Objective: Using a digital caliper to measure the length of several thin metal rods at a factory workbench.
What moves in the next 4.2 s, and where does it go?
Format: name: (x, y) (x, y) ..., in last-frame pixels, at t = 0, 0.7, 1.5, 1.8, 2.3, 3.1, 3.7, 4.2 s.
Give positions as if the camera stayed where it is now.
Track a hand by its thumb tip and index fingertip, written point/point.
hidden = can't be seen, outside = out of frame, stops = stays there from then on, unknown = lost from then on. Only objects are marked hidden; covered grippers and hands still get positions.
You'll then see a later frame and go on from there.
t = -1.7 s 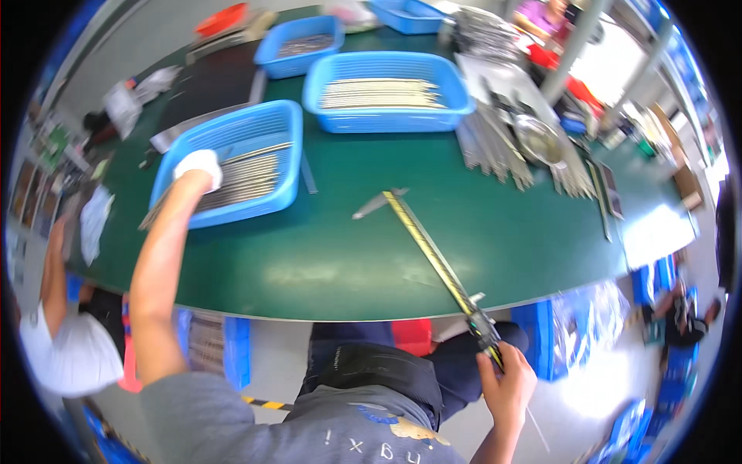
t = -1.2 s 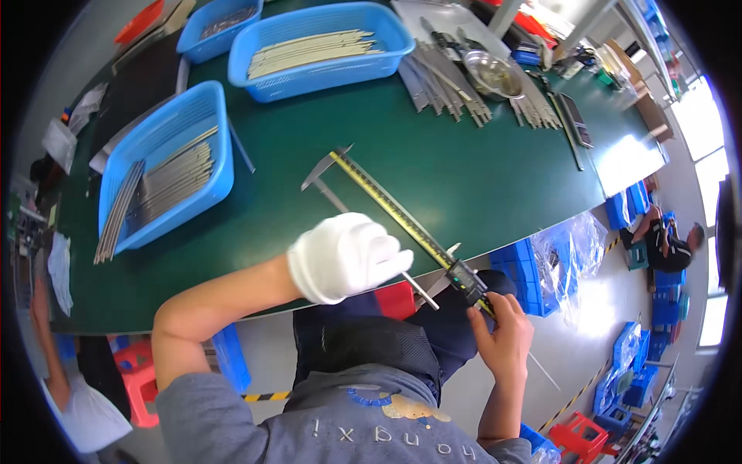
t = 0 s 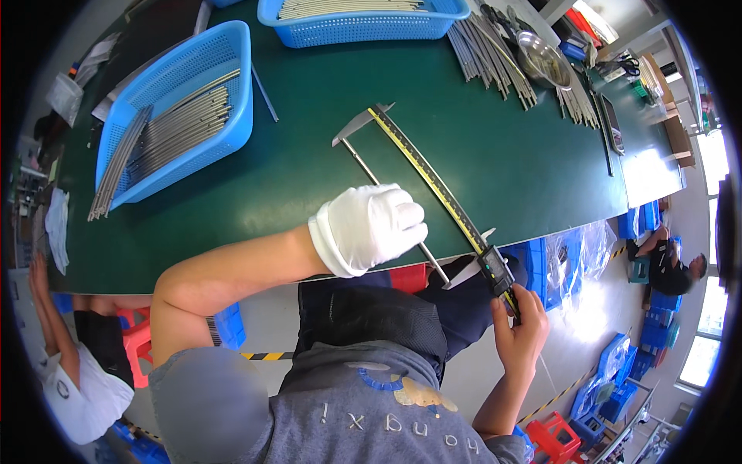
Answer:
long digital caliper: (448, 205) (444, 213) (434, 217) (429, 211) (448, 206) (446, 197) (437, 207) (444, 207)
thin metal rod: (398, 210) (392, 210) (386, 210) (372, 220) hidden hidden hidden hidden
thin metal rod: hidden hidden hidden hidden hidden hidden (337, 136) (403, 214)
left hand: (396, 241)/(415, 230) (376, 227)/(411, 224) (385, 240)/(415, 223) (402, 280)/(417, 273) (440, 3)/outside (152, 124)/(153, 126) (312, 136)/(328, 129) (393, 240)/(407, 235)
right hand: (495, 301)/(511, 288) (486, 306)/(506, 296) (469, 310)/(495, 292) (474, 307)/(496, 294) (485, 304)/(502, 293) (492, 298)/(507, 282) (480, 298)/(495, 286) (489, 303)/(504, 290)

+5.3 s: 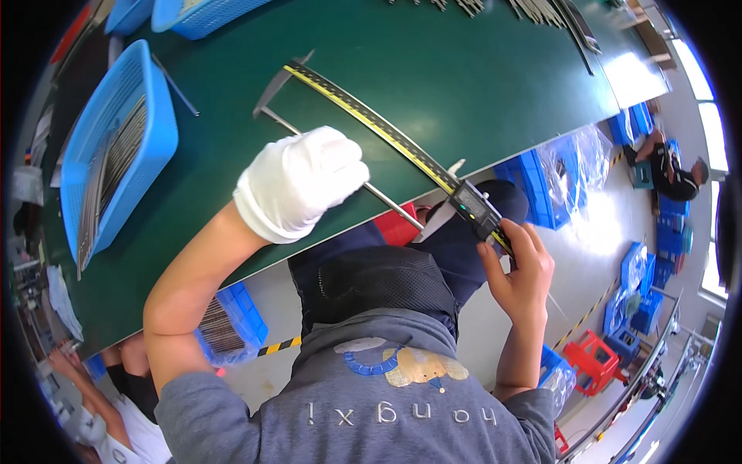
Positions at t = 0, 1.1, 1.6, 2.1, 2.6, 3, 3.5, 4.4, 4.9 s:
long digital caliper: (408, 148) (408, 154) (397, 161) (405, 150) (412, 135) (411, 134) (408, 142) (410, 143) (407, 150)
thin metal rod: (344, 167) (345, 169) (337, 173) (320, 112) hidden hidden hidden hidden hidden
thin metal rod: (106, 182) (106, 182) (106, 182) (106, 182) (106, 182) (164, 178) (336, 183) (345, 170) (345, 168)
left hand: (338, 184)/(353, 175) (342, 186)/(357, 175) (356, 238)/(388, 203) (382, 152)/(428, 124) outside (128, 133)/(125, 128) (361, 195)/(392, 172) (363, 201)/(386, 185) (340, 193)/(374, 179)
right hand: (482, 246)/(501, 223) (475, 248)/(497, 234) (463, 256)/(488, 230) (473, 248)/(491, 227) (485, 236)/(500, 216) (489, 232)/(503, 207) (488, 235)/(501, 214) (489, 243)/(504, 222) (482, 246)/(498, 222)

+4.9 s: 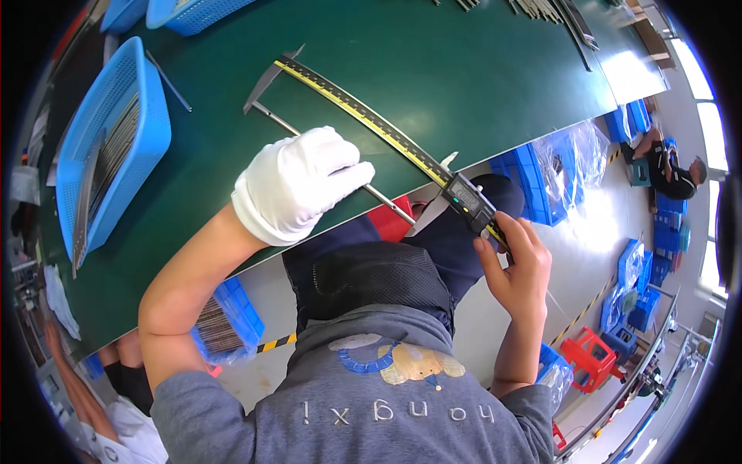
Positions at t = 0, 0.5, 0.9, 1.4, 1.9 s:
long digital caliper: (401, 144) (393, 151) (388, 153) (389, 141) (412, 132)
thin metal rod: (336, 161) (320, 164) (313, 168) (310, 128) hidden
left hand: (332, 186)/(367, 173) (342, 208)/(372, 181) (347, 222)/(381, 195) (372, 165)/(419, 139) outside
right hand: (477, 241)/(494, 217) (463, 242)/(485, 225) (453, 251)/(480, 221) (465, 243)/(485, 219) (478, 235)/(495, 211)

